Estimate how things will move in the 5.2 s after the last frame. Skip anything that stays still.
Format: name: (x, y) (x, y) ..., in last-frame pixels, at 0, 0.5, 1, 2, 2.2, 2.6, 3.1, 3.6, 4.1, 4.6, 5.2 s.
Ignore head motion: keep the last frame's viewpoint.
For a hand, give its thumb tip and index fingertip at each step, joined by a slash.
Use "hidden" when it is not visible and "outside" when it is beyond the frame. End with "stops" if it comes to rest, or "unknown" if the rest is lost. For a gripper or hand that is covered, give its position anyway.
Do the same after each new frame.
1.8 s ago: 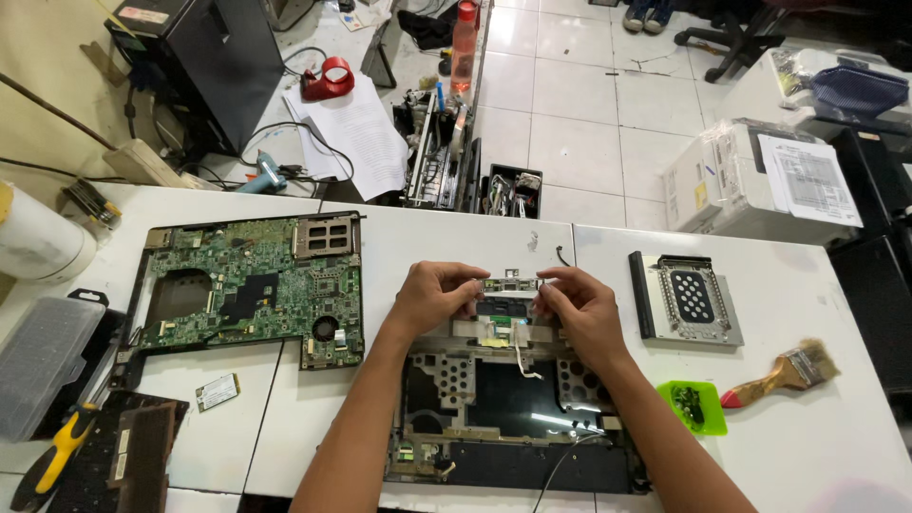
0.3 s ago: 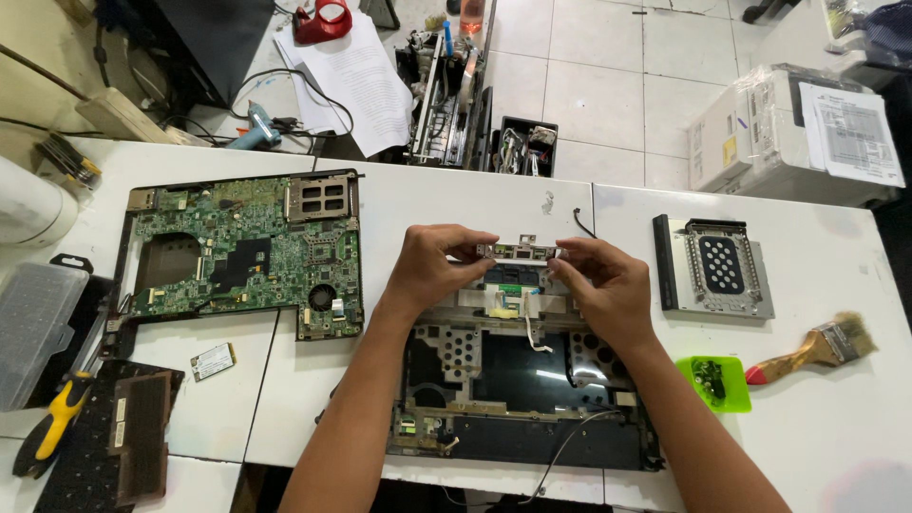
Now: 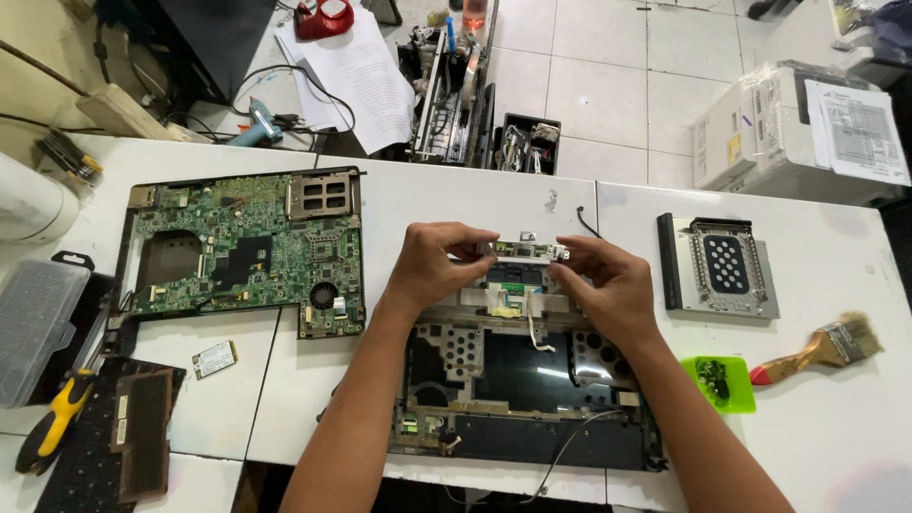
narrow circuit board with metal bracket: (524, 251) (524, 249) (529, 256) (550, 270) (539, 263) (530, 257) (525, 263) (518, 266) (516, 280) stops
left hand: (495, 259)/(497, 233) (493, 262)/(496, 235) (499, 263)/(500, 239) (531, 289)/(537, 255) (532, 281)/(535, 248) (520, 268)/(516, 214) (499, 269)/(504, 242) (490, 277)/(490, 254) (487, 289)/(488, 264) stops
right hand: (550, 272)/(558, 241) (551, 272)/(557, 239) (573, 255)/(565, 245) (575, 258)/(583, 226) (560, 272)/(568, 225) (549, 262)/(547, 256) (546, 260)/(548, 253) (541, 275)/(546, 253) (545, 292)/(544, 272) (557, 289)/(551, 266) (556, 288)/(551, 269)

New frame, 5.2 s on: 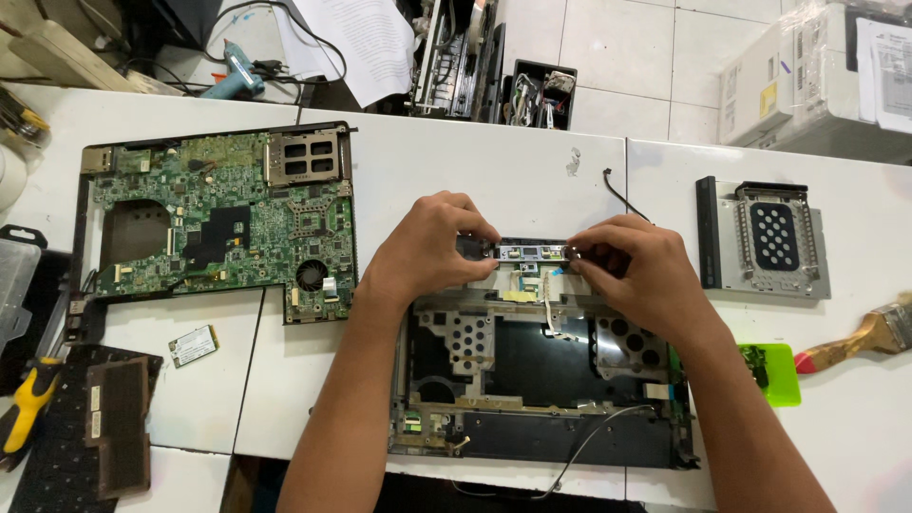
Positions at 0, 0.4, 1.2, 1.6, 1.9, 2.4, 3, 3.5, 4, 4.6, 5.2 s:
narrow circuit board with metal bracket: (532, 254) (531, 253) (528, 253) (530, 254) (529, 253) (527, 252) (531, 238) (543, 228) stops
left hand: (494, 263)/(494, 237) (491, 264)/(495, 235) (479, 258)/(488, 237) (483, 258)/(490, 240) (481, 255)/(489, 242) (484, 256)/(486, 248) (490, 236)/(488, 236) (492, 239)/(502, 219) stops
right hand: (577, 265)/(572, 242) (574, 263)/(572, 242) (577, 264)/(570, 243) (576, 263)/(569, 242) (573, 267)/(569, 243) (577, 264)/(570, 245) (578, 242)/(572, 233) (589, 239)/(591, 226) (588, 232)/(590, 214) (589, 233)/(597, 217) (593, 238)/(598, 219)

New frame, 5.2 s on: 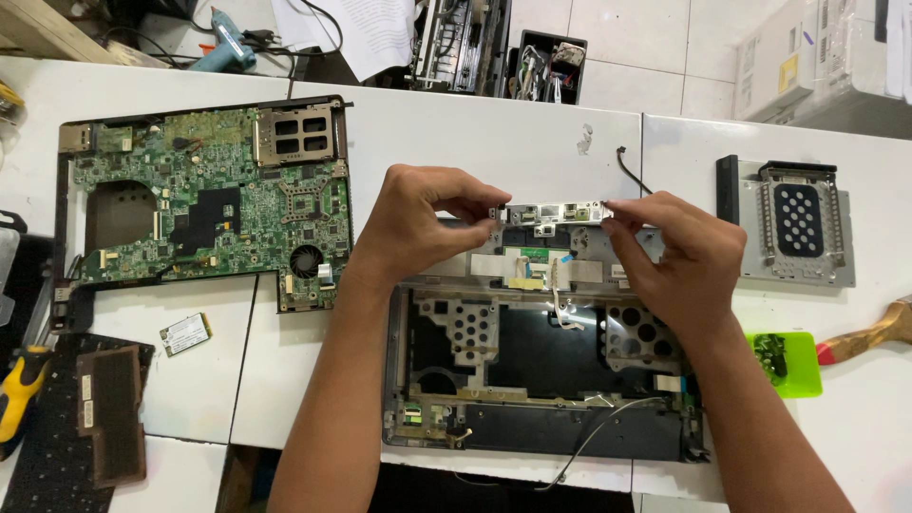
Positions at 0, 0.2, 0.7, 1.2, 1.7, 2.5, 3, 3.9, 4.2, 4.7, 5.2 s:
left hand: (493, 227)/(506, 197) (491, 223)/(506, 198) (494, 222)/(503, 198) (494, 230)/(505, 203) (488, 228)/(499, 207) (487, 220)/(492, 205) (487, 218)/(488, 205) (487, 217)/(491, 203) (491, 213)/(493, 198) (511, 211)/(509, 204) (506, 212)/(506, 207)
right hand: (606, 224)/(611, 204) (603, 226)/(607, 196) (592, 237)/(597, 209) (587, 236)/(592, 212) (590, 233)/(590, 210) (601, 238)/(603, 211) (593, 234)/(597, 208) (599, 227)/(600, 202) (603, 223)/(601, 199) (631, 209)/(616, 222) (621, 221)/(612, 216)

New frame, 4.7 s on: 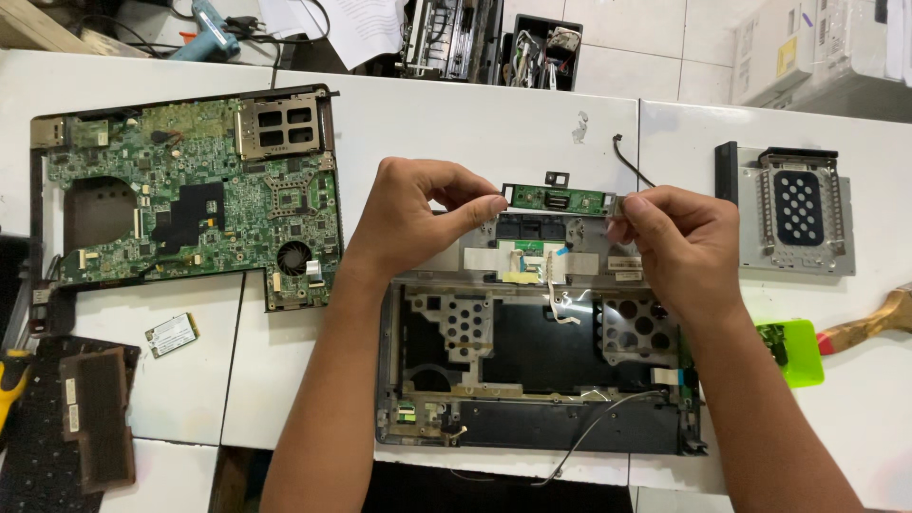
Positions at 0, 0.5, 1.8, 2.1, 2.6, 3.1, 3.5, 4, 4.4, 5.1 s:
narrow circuit board with metal bracket: (557, 200) (552, 202) (551, 200) (553, 197) (549, 201) (540, 206) (540, 208) (537, 209) (548, 192) (531, 215)
left hand: (504, 203)/(502, 194) (499, 203)/(499, 198) (496, 201)/(502, 189) (498, 209)/(503, 183) (498, 215)/(501, 181) (497, 221)/(500, 191) (515, 244)/(525, 173) (500, 223)/(503, 193) (512, 213)/(511, 182) (493, 230)/(494, 197)
right hand: (628, 198)/(612, 212) (618, 210)/(608, 205) (615, 205)/(607, 193) (612, 209)/(609, 190) (604, 216)/(603, 191) (590, 220)/(591, 195) (581, 221)/(583, 196) (585, 217)/(584, 197) (597, 203)/(600, 174) (574, 217)/(578, 203)

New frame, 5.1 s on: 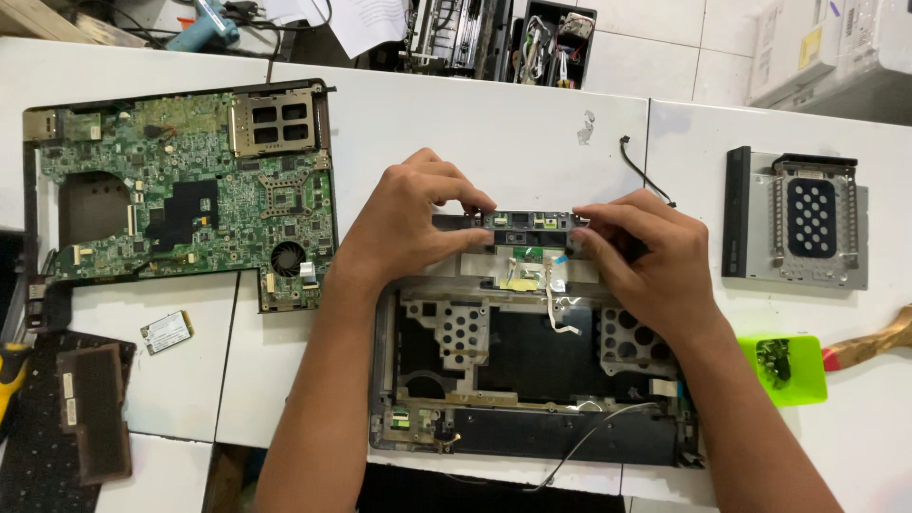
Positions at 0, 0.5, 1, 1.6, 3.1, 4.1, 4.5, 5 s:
left hand: (491, 235)/(493, 202) (476, 238)/(480, 201) (473, 239)/(480, 212) (468, 233)/(471, 207) (481, 243)/(478, 231) (494, 243)/(489, 226) (495, 218)/(498, 188) (507, 238)/(504, 209)
right hand: (575, 225)/(579, 209) (579, 226)/(581, 213) (572, 235)/(574, 221) (571, 235)/(573, 221) (580, 249)/(578, 229) (577, 251)/(579, 239) (584, 224)/(587, 218) (576, 229)/(581, 225)

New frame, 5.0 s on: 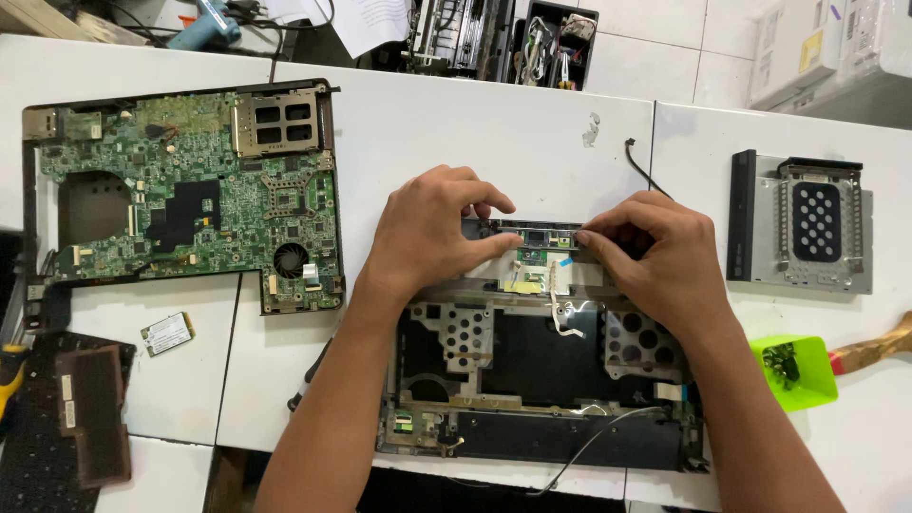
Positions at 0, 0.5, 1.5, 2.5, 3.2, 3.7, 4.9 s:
left hand: (513, 240)/(510, 211) (514, 244)/(517, 230) (507, 238)/(521, 230) (491, 244)/(495, 226) (481, 226)/(499, 194) (478, 234)/(498, 196) (484, 234)/(496, 208)
right hand: (582, 232)/(587, 228) (596, 239)/(598, 220) (584, 244)/(588, 230) (579, 249)/(581, 231) (577, 244)/(579, 234) (575, 242)/(579, 233) (605, 249)/(597, 223)

